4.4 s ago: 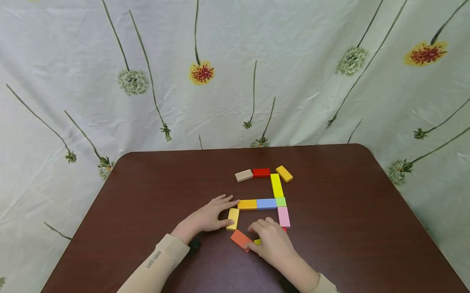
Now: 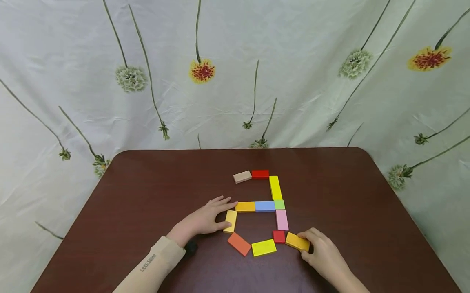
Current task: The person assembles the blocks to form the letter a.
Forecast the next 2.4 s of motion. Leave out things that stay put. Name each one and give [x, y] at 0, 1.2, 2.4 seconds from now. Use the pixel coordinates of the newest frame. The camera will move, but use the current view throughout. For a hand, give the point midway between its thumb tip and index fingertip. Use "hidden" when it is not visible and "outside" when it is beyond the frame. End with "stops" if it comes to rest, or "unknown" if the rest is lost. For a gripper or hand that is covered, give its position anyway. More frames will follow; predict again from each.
right hand: [290, 244] [283, 223] [267, 219]

